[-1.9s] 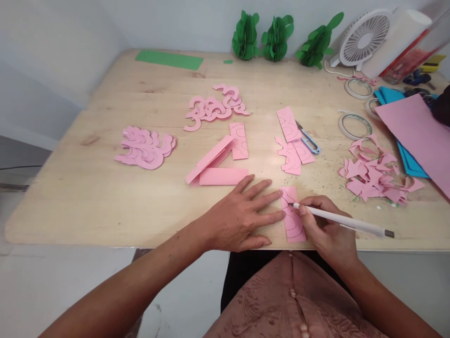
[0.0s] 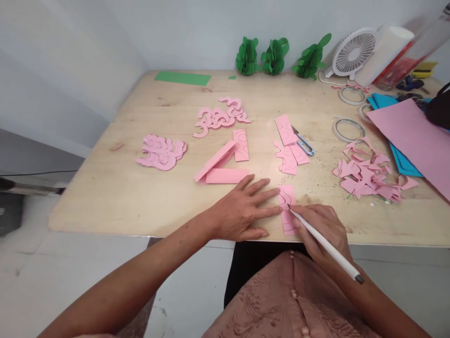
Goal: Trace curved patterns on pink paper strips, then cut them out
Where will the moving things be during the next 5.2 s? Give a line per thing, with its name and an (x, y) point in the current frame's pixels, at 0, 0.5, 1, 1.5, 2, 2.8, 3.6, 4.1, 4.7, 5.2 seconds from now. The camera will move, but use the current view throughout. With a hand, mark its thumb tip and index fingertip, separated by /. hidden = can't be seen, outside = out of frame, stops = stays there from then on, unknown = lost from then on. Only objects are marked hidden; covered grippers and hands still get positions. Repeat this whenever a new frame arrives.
white pen: (326, 245) (323, 248) (324, 249) (324, 248) (338, 231) (328, 229) (328, 230) (332, 233) (335, 237) (337, 241)
left hand: (269, 238)/(281, 213) (272, 243)/(281, 214) (272, 260)/(284, 229) (270, 261)/(284, 232) (267, 257)/(283, 232) stops
right hand: (297, 221)/(288, 212) (299, 222)/(289, 213) (300, 222)/(290, 213) (298, 221)/(291, 213) (300, 219)/(295, 214) (293, 217)/(291, 217) (296, 217)/(292, 217) (299, 219)/(297, 218) (302, 221)/(299, 221) (304, 223)/(301, 225)

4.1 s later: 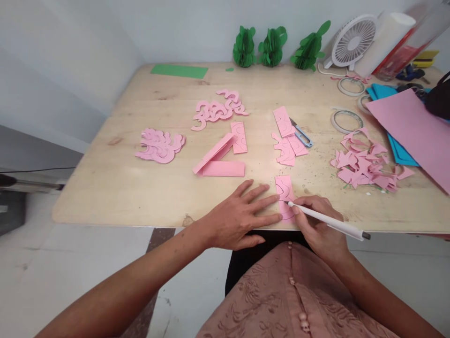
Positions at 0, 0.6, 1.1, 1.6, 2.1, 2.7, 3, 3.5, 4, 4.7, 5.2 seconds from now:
white pen: (328, 220) (330, 223) (332, 227) (333, 230) (334, 230) (330, 229) (326, 225) (340, 212) (327, 217) stops
right hand: (296, 207)/(293, 206) (299, 210)/(296, 210) (300, 211)/(298, 213) (299, 214)/(298, 216) (298, 214)/(298, 218) (295, 216)/(293, 219) (293, 215)/(290, 218) (301, 207)/(301, 211) (294, 211)/(291, 216) stops

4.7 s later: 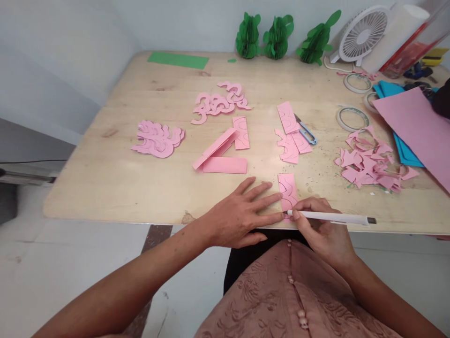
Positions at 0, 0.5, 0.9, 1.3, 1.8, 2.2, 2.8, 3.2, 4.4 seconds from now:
white pen: (330, 217) (330, 217) (333, 218) (337, 215) (340, 214) (339, 216) (335, 218) (327, 217) (326, 214)
right hand: (296, 211)/(294, 215) (297, 212)/(294, 215) (298, 211)/(297, 214) (302, 210)/(300, 215) (305, 209)/(303, 212) (304, 208)/(302, 211) (300, 212)/(299, 216) (295, 211)/(292, 217) (295, 204)/(291, 205)

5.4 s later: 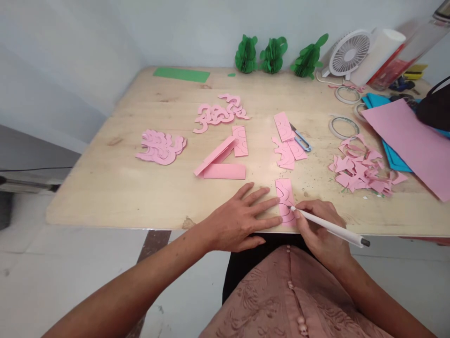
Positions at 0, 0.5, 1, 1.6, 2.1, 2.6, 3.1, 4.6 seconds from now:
white pen: (329, 225) (330, 228) (326, 231) (332, 244) (320, 243) (317, 246) (316, 246) (308, 236)
wavy pink paper template: (284, 201) (284, 201) (284, 201) (284, 202) (286, 204) (288, 203) (288, 203) (273, 199)
left hand: (264, 240)/(281, 223) (265, 240)/(281, 223) (265, 241)/(283, 223) (269, 243)/(283, 219) (280, 244)/(291, 226) (287, 230)/(292, 224) (287, 220)/(290, 218) (272, 209)/(274, 206)
right hand: (297, 212)/(296, 213) (298, 214)/(298, 218) (294, 218)/(293, 223) (307, 219)/(301, 203) (305, 220)/(296, 204) (303, 224)/(291, 210) (302, 223)/(293, 209) (294, 221)/(286, 204)

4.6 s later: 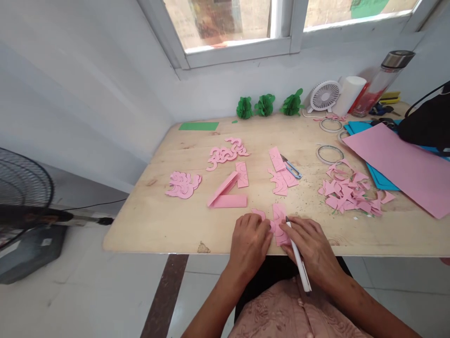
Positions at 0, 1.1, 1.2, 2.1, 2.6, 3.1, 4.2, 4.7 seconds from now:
white pen: (298, 255) (298, 250) (303, 237) (288, 214) (289, 216) (294, 179) (287, 231) (290, 229)
wavy pink paper template: (269, 223) (262, 222) (263, 222) (261, 215) (261, 217) (261, 219) (266, 225) (270, 214)
pink paper strip with traced curves: (281, 228) (283, 220) (284, 220) (283, 221) (282, 220) (278, 176) stops
left hand: (268, 232)/(270, 229) (261, 232)/(267, 236) (262, 233)/(267, 238) (250, 219)/(252, 211) (246, 216)/(251, 213) (246, 218)/(252, 218) (252, 219)/(257, 221) (246, 209)/(249, 204)
right hand: (287, 241)/(278, 227) (287, 233)/(279, 231) (291, 223)/(283, 217) (292, 203)/(279, 198) (288, 201)/(278, 198) (286, 169)/(284, 167) (273, 220)/(269, 215) (273, 216)/(274, 214)

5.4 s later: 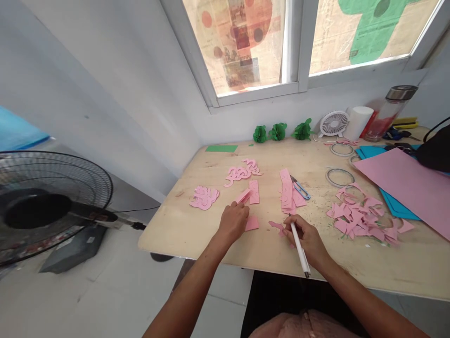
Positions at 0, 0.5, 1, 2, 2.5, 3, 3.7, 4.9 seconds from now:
white pen: (299, 246) (302, 243) (305, 243) (297, 246) (300, 242) (305, 262) (329, 243) (315, 244)
wavy pink paper template: (281, 228) (282, 223) (284, 221) (282, 218) (287, 219) (283, 231) (293, 230) (288, 224)
plain folded pink paper strip: (247, 223) (246, 226) (268, 227) (279, 234) (283, 239) (274, 227) (280, 219) (287, 221)
left hand: (243, 217)/(247, 221) (245, 227)/(244, 227) (269, 219)/(270, 216) (279, 217)/(273, 221) (273, 212)/(280, 214) (263, 206)/(269, 204) (277, 216)/(277, 218) (287, 220)/(288, 220)
right hand: (282, 232)/(285, 228) (283, 229)/(287, 224) (286, 224)/(289, 220) (284, 226)/(287, 222) (288, 222)/(291, 216) (279, 241)/(281, 233) (296, 229)/(299, 219) (290, 223)/(293, 216)

